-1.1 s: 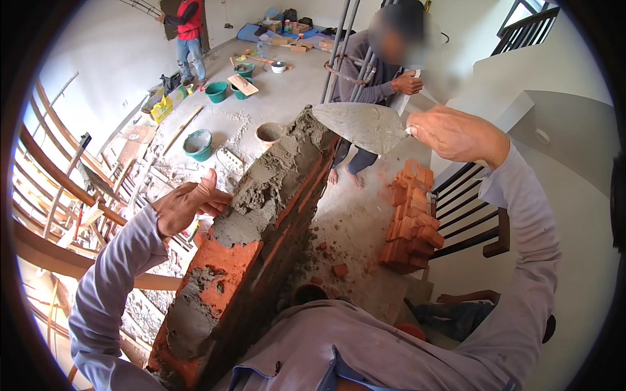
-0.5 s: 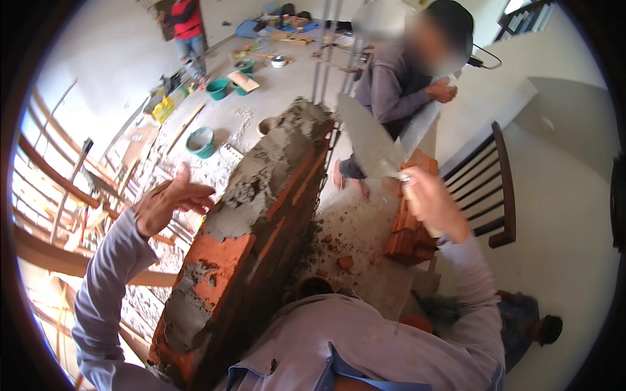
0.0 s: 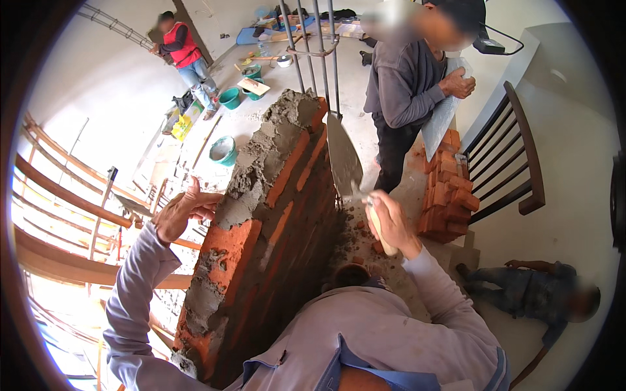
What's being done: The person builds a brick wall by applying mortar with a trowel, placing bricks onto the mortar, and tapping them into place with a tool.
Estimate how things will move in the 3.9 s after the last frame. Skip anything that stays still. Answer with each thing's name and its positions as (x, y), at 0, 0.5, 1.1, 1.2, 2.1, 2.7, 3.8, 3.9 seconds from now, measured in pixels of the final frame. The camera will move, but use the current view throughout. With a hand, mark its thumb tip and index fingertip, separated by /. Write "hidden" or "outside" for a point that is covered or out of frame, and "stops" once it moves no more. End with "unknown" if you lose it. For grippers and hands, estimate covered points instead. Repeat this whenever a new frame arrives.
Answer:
metal trowel with wooden handle: (349, 176) (337, 158) (364, 257) (364, 260) (387, 293) (388, 305) (384, 298) (385, 297)
left hand: (191, 177)/(218, 198) (188, 176)/(212, 191) (175, 168)/(186, 171) (161, 173)/(162, 180) (344, 292)/(340, 290) (318, 319)/(315, 319) (339, 344)/(331, 336) (339, 345)/(331, 338)
right hand: (376, 200)/(366, 206) (363, 182)/(361, 189) (365, 276)/(365, 280) (366, 276)/(365, 280) (381, 300)/(381, 305) (380, 313)/(379, 320) (389, 314)/(389, 315) (388, 314)/(388, 314)

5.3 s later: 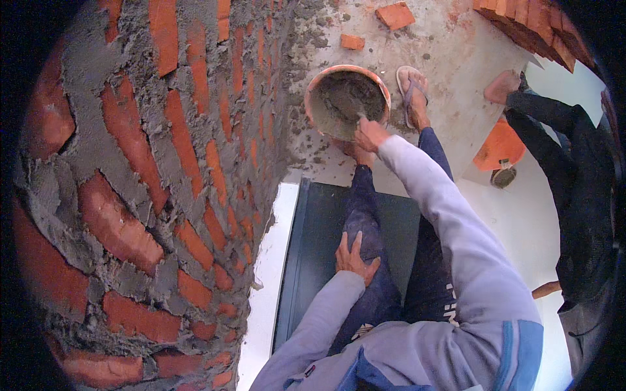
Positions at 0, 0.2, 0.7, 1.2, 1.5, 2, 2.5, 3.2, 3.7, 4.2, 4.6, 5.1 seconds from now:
metal trowel with wooden handle: (354, 111) (362, 107) (347, 113) (474, 315) hidden hidden hidden hidden (300, 362) (369, 129) (349, 106) (345, 117)
left hand: (378, 260)/(357, 233) (373, 260)/(354, 234) (370, 261)/(352, 234) (373, 231)/(355, 206) (346, 185)/(321, 172) (369, 226)/(357, 213) (332, 218)/(317, 201) (323, 206)/(306, 183) (315, 250)/(295, 223) (369, 273)/(339, 244) (380, 264)/(352, 234) (372, 267)/(345, 237)
right hand: (358, 132)/(364, 129) (364, 130)/(369, 127) (365, 143)/(362, 137) (526, 340)/(516, 322) unknown

